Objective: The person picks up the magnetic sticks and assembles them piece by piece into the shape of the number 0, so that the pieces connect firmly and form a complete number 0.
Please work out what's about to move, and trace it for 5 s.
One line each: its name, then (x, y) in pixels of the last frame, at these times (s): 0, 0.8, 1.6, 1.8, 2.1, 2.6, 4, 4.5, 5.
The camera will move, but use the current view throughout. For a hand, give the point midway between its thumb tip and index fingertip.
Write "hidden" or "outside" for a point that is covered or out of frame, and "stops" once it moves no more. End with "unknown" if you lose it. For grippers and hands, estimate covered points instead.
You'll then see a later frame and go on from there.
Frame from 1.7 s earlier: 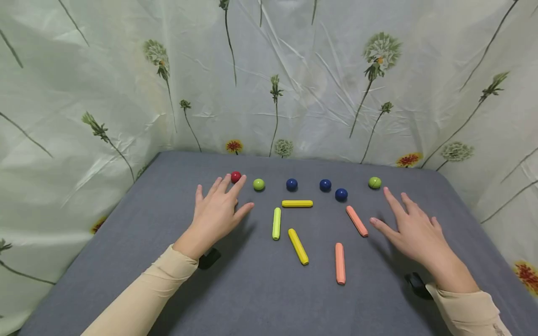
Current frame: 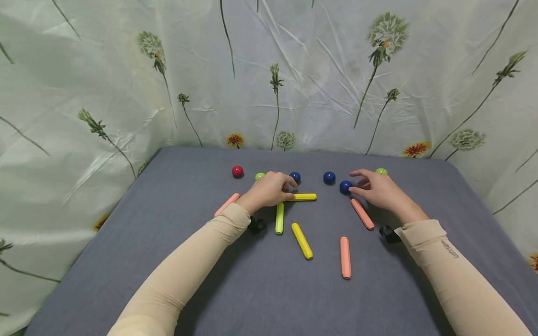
yellow magnetic stick: (301, 197) (301, 197) (304, 190) (306, 191) (309, 192) (310, 192) stops
blue magnetic ball: (346, 188) (346, 186) (339, 188) (336, 190) stops
left hand: (295, 194) (293, 199) (296, 192) (298, 192) (300, 192) (302, 193) (303, 192) (305, 192) (301, 184)
right hand: (349, 182) (344, 185) (337, 188) (334, 190) (331, 193) (329, 195) (328, 196) (323, 195) (324, 195)

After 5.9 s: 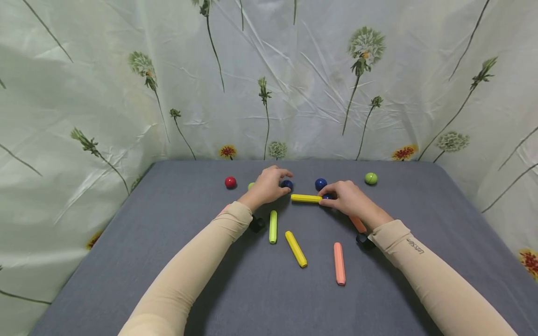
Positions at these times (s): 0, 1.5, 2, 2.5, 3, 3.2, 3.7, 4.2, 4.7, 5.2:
yellow magnetic stick: (296, 249) (296, 249) (296, 249) (296, 249) (296, 249) (296, 249) (296, 249) (296, 249) (296, 249) (301, 265)
left hand: (290, 184) (285, 192) stops
right hand: (317, 201) (317, 201) (316, 198) (315, 198) (315, 197) (315, 197) (313, 194) (291, 211) (278, 231) (276, 243)

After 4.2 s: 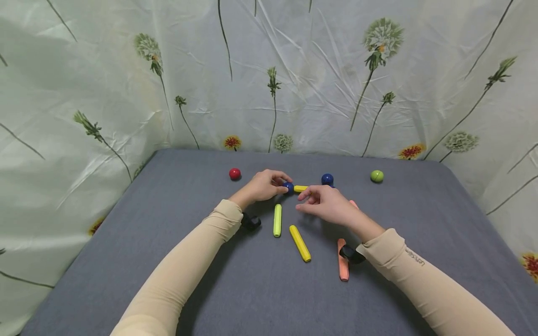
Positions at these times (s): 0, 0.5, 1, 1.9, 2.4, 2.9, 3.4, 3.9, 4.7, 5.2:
lime green magnetic stick: (277, 220) (277, 220) (277, 220) (277, 220) (277, 220) (278, 219) (282, 219) (289, 214) (290, 206) (288, 207)
yellow magnetic stick: (300, 243) (300, 243) (304, 259) stops
right hand: (296, 206) (283, 225) (281, 237) (278, 226) (277, 226) (276, 225) (281, 224) (287, 218) (289, 212) (287, 211)

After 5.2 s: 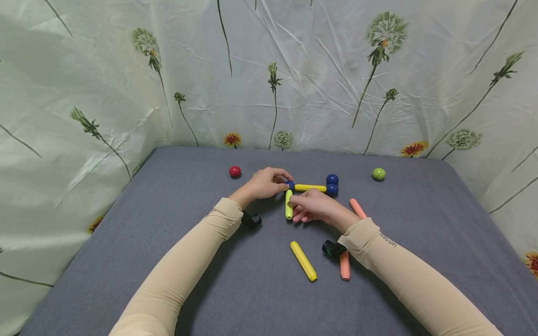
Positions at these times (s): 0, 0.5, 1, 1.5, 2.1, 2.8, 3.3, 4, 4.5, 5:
green magnetic ball: hidden hidden hidden (259, 179) (260, 178) (261, 179) (263, 191) (275, 216) (283, 222) (286, 223)
left hand: (289, 185) (289, 184) (278, 174) (253, 167) (260, 175) (261, 179) (264, 192) (273, 220) (280, 224) (283, 225)

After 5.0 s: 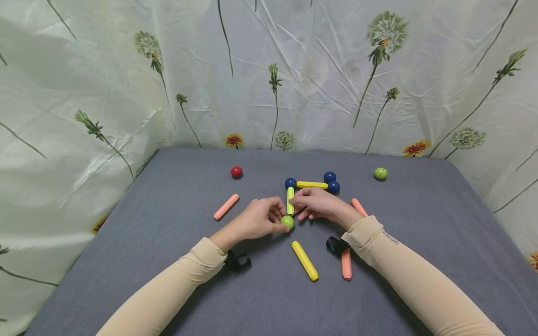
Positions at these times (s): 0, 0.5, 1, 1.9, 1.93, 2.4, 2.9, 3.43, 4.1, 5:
right hand: (289, 204) (289, 204) (290, 205) (303, 226) (303, 228) (304, 246) (302, 256) (301, 260) (299, 261) (294, 253)

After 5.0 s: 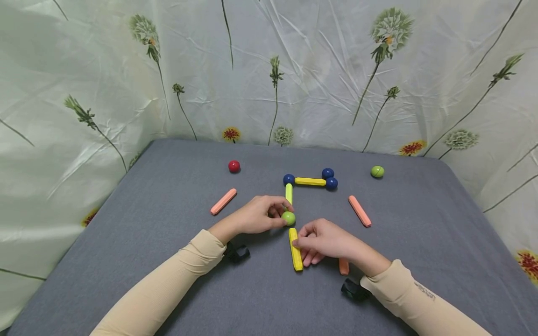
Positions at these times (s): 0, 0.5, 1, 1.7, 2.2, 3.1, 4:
yellow magnetic stick: (296, 249) (290, 247) (289, 243) stops
left hand: (288, 219) (288, 220) (288, 220) (281, 210) (241, 170) (232, 161) (234, 165)

